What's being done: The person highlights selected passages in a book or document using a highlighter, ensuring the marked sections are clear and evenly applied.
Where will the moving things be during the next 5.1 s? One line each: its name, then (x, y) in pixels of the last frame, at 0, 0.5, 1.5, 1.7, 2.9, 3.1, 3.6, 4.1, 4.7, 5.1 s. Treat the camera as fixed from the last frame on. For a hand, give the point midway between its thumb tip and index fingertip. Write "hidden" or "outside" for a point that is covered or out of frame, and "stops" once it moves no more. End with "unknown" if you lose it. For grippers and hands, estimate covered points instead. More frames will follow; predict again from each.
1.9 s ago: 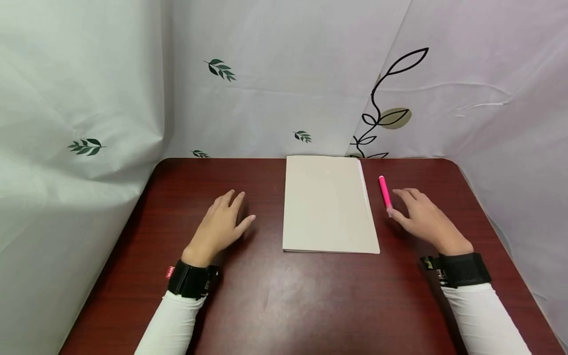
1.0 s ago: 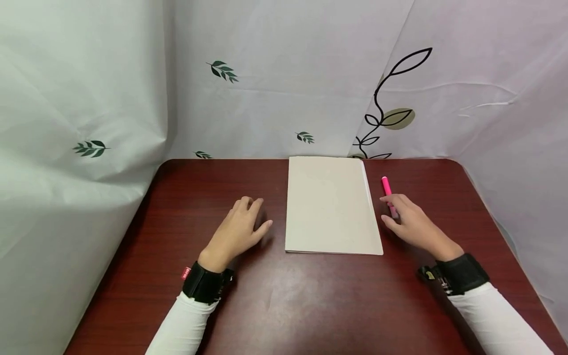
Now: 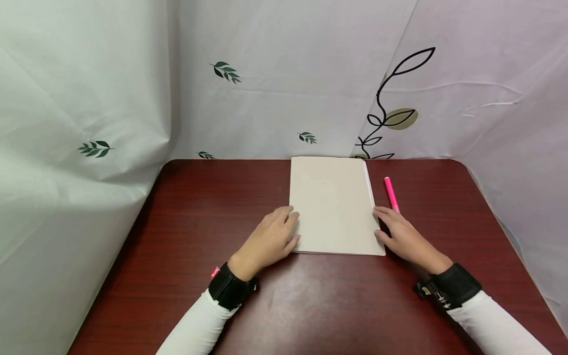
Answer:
beige clip folder: (334, 205) (334, 205) (334, 204) (334, 204) (333, 201) (332, 200) (328, 194) (322, 192) (304, 189) (290, 197)
left hand: (294, 227) (315, 239) (332, 236) (331, 235) (331, 236) (331, 233) (324, 223) (312, 219) (289, 219) (277, 217)

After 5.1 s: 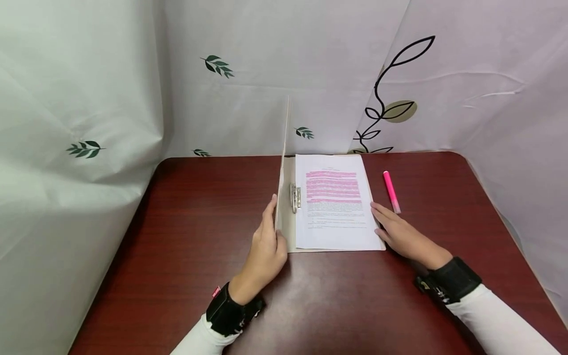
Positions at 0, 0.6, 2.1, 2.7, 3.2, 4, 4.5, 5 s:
left hand: (273, 216) (253, 218) (188, 220) (196, 223) (204, 227) (206, 232) stops
right hand: (373, 221) (373, 221) (371, 220) (371, 219) (370, 218) (379, 203) (393, 186) (393, 187)

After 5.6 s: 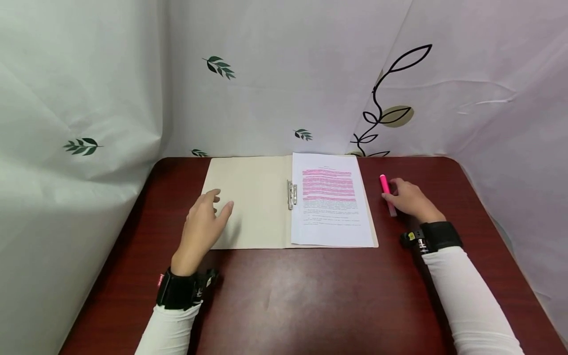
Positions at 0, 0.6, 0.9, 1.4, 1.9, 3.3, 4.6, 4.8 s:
pink highlighter: (387, 190) (387, 191) (387, 190) (384, 190) (376, 188) (345, 186) (337, 203) (337, 206)
clear highlighter cap: (392, 211) (392, 212) (393, 211) (393, 211) (387, 211) (334, 210) (312, 217) (310, 218)
left hand: (220, 197) (241, 185) (251, 183) (262, 185) (263, 185) (296, 197) (317, 221) (316, 224)
right hand: (387, 189) (386, 190) (386, 191) (386, 196) (379, 194) (341, 193) (322, 208) (321, 211)

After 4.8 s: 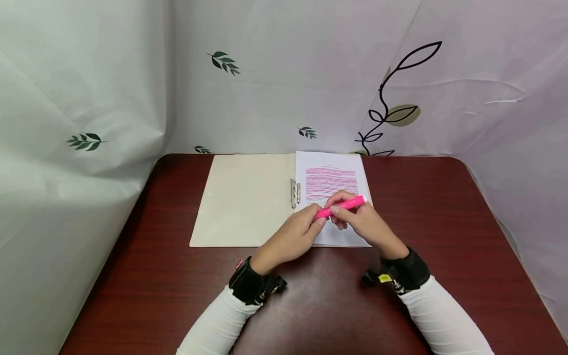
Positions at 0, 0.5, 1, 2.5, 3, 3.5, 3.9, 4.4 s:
pink highlighter: (343, 206) (342, 209) (344, 211) (350, 227) (362, 221) (367, 217) (376, 211) (389, 200)
clear highlighter cap: (315, 217) hidden hidden hidden hidden hidden (300, 211) (269, 206)
left hand: (320, 224) (318, 227) (321, 232) (337, 250) (337, 244) (320, 232) (304, 216) (273, 205)
right hand: (325, 210) (325, 212) (339, 205) (366, 206) (384, 198) (399, 192) (409, 186) (423, 176)

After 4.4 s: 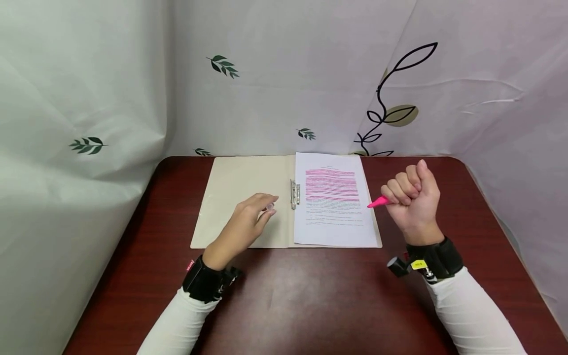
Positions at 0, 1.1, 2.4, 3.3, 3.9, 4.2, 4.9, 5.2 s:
pink highlighter: (387, 199) (392, 194) (403, 185) (402, 182) (398, 177) (397, 174) (416, 157) (418, 157)
clear highlighter cap: (269, 207) (202, 195) (185, 191) (185, 190) (185, 189) hidden hidden hidden
left hand: (273, 206) (200, 194) (177, 193) (175, 192) (174, 191) (171, 186) (188, 161) (206, 163)
right hand: (420, 175) (422, 171) (425, 166) (419, 164) (410, 160) (408, 158) (409, 149) (408, 149)

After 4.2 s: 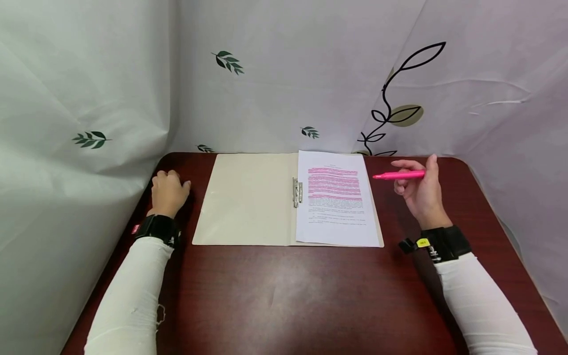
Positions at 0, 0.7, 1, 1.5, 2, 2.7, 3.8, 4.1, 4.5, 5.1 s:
pink highlighter: (401, 175) (421, 157) (423, 157) (417, 153) (412, 157) (399, 157) (358, 172) (355, 172) (348, 178) (335, 186)
left hand: (173, 182) (191, 157) (209, 160) (239, 177) (280, 209) (298, 235) stops
right hand: (413, 158) (415, 150) (413, 149) (406, 144) (396, 147) (382, 148) (338, 172) (335, 173) (329, 179) (317, 188)

